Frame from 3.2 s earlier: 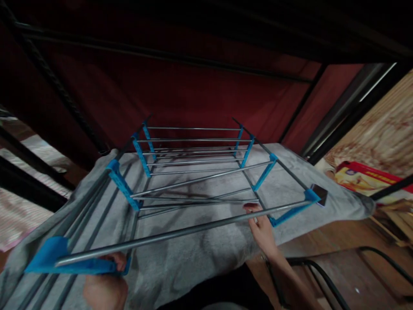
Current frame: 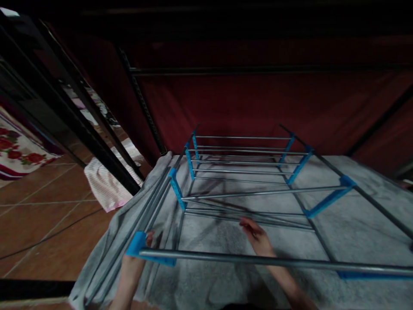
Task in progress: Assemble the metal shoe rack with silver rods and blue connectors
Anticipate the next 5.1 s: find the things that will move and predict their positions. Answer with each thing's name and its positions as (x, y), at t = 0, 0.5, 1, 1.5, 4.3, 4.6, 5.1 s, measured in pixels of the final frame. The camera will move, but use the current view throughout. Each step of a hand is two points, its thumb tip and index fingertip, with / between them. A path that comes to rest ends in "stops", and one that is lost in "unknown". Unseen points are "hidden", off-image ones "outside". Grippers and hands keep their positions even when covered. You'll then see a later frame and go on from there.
metal shoe rack with blue connectors: (244, 189) (244, 189) (244, 189) (245, 186) (282, 170) stops
silver metal rod: (257, 193) (255, 192) (253, 191) (255, 189) (268, 178) (280, 177) (268, 175)
right hand: (243, 229)/(240, 222) (244, 197)/(243, 197) (240, 195)/(236, 190) (241, 186)/(236, 185) unknown

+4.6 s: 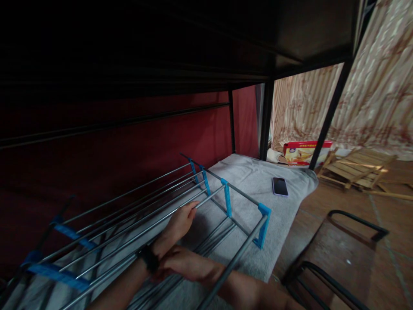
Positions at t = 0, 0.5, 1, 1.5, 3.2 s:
right hand: (151, 265)/(150, 273) (282, 246)/(282, 262) (237, 188)/(233, 184) (231, 189)/(226, 187) (230, 191)/(223, 187)

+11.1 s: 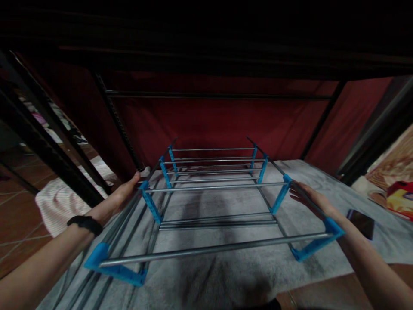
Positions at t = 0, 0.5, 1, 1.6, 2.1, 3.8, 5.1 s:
silver metal rod: hidden hidden hidden (212, 217) (213, 217) (221, 216) (210, 202)
right hand: (299, 184)/(292, 182) (327, 266)/(327, 256) (263, 273)/(255, 256) (245, 230)/(240, 219) (243, 231)/(241, 218) (245, 222)/(243, 219) (241, 203)/(239, 200)

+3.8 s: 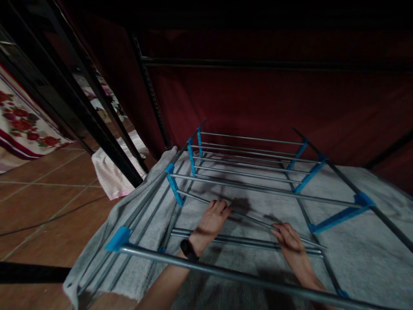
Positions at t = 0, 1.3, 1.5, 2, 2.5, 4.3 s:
metal shoe rack with blue connectors: (244, 183) (244, 183) (244, 183) (244, 183) (242, 176) (249, 174)
silver metal rod: (245, 217) (237, 200) (235, 197) (237, 196) (235, 194) (243, 192)
left hand: (225, 215)/(232, 210) (242, 206)/(250, 201) (249, 204)/(257, 200) (245, 200)/(256, 197) (244, 199)/(256, 197) (330, 213)/(329, 210)
right hand: (274, 232)/(272, 227) (277, 212)/(273, 206) (276, 208)/(272, 203) (315, 218)/(316, 210) (336, 216)/(327, 209) (333, 216)/(329, 207)

